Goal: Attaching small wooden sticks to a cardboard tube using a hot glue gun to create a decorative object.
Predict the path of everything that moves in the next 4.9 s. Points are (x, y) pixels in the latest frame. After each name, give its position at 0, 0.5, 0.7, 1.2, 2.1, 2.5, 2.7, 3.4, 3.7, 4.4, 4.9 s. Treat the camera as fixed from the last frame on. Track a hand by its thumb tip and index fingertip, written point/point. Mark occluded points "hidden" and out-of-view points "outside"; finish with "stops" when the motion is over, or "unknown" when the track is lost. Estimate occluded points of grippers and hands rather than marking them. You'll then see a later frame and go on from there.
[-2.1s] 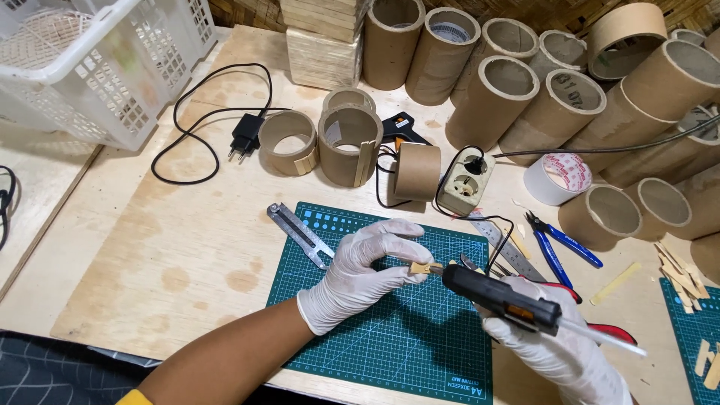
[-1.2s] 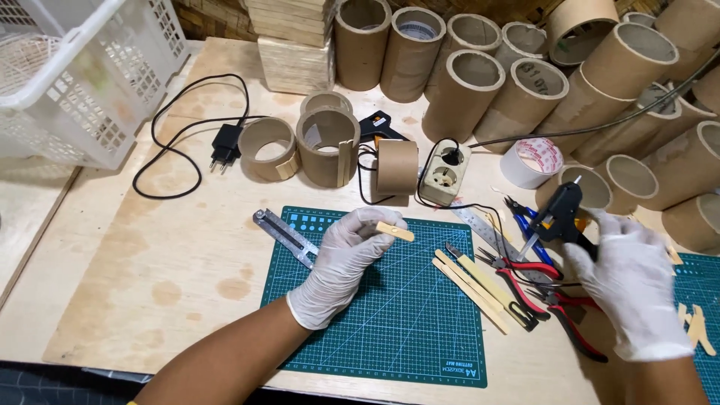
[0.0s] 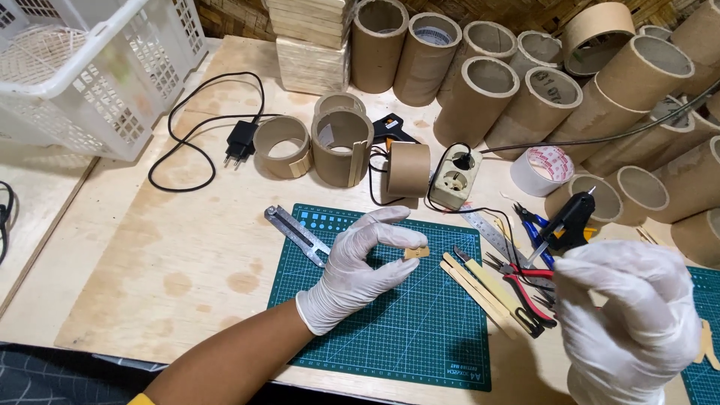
short wooden craft stick: (416, 252) (435, 265) (432, 267) (490, 246) (518, 303) (500, 286) (476, 290) (477, 294) (466, 291) (429, 266) (418, 263)
short cardboard tube with wooden slats: (408, 170) (408, 170) (408, 170) (408, 170) (416, 229) (412, 233) (405, 243) (419, 255) (415, 259) (418, 250) (417, 251)
left hand: (416, 258)/(417, 241) (430, 276)/(434, 258) (434, 269)/(435, 253) (395, 221)/(396, 185) (412, 229)/(426, 197) (399, 256)/(417, 211) (395, 251)/(413, 220) (399, 259)/(425, 234) (399, 254)/(420, 239) (417, 284)/(424, 239) (418, 279)/(428, 236)
right hand: (543, 260)/(555, 263) (433, 279)/(441, 262) (429, 278)/(437, 261) (504, 254)/(516, 239) (536, 301)/(535, 278) (518, 289)/(515, 265) (493, 286)/(488, 268) (493, 295)/(493, 280) (485, 289)/(486, 276) (447, 272)/(449, 260) (437, 271)/(439, 260)

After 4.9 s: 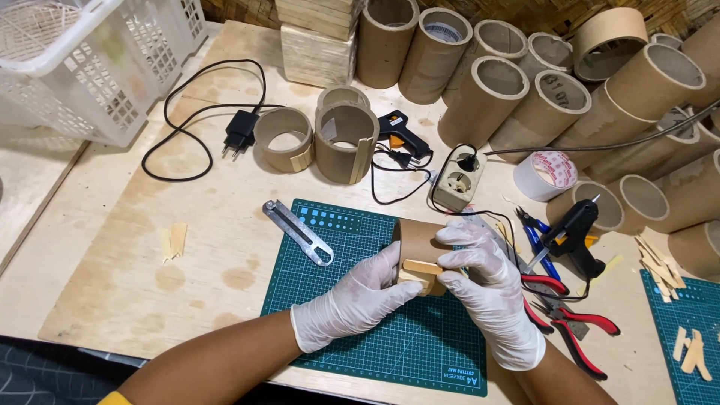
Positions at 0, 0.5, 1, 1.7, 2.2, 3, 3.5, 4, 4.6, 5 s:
short wooden craft stick: (423, 267) (421, 266) (419, 265) (417, 264) (415, 264) (415, 267) (417, 266) (419, 268) (416, 267) (399, 254)
short cardboard tube with wooden slats: (421, 254) (419, 254) (419, 253) (420, 252) (421, 252) (420, 252) (420, 252) (421, 251) (426, 254) (408, 243)
left hand: (423, 283)/(433, 239) (421, 282)/(432, 241) (416, 279)/(429, 238) (409, 269)/(425, 238) (409, 268)/(422, 237) (414, 273)/(428, 240) (418, 284)/(426, 238) (420, 282)/(429, 236) (420, 282)/(431, 236) (402, 253)/(414, 220)
right hand: (441, 275)/(444, 264) (441, 271)/(441, 258) (439, 271)/(440, 258) (435, 276)/(440, 255) (438, 276)/(429, 261) (433, 276)/(427, 260) (440, 265)/(448, 213) (424, 264)/(439, 210) (437, 262)/(443, 209) (471, 236)/(470, 206)

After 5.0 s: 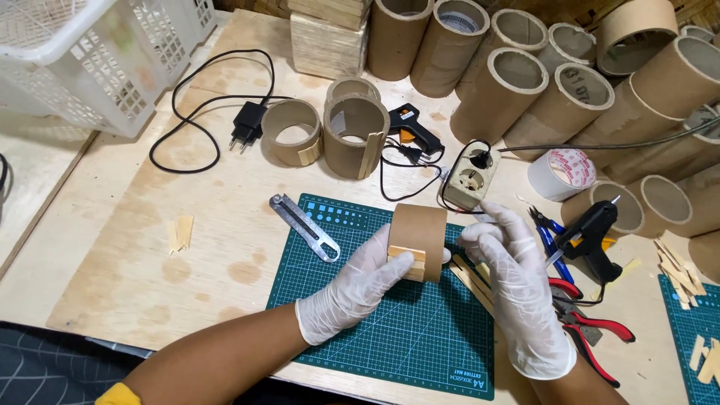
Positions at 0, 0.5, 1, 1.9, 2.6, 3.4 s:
short cardboard tube with wooden slats: (417, 242) (431, 279) (446, 279) (436, 286) stops
small bunch of cut wooden sticks: (180, 233) (180, 233) (180, 233) hidden (496, 219) (512, 231)
left hand: (411, 253)/(424, 219) (421, 318)/(423, 311) (418, 316)/(448, 286) (241, 231)/(236, 226) (502, 227)/(506, 202) (461, 302)/(479, 241)
right hand: (483, 236)/(483, 204) (525, 236)/(529, 209) (510, 235)/(513, 211) (513, 242)/(510, 225) (497, 241)/(502, 224) (507, 242)/(514, 226)

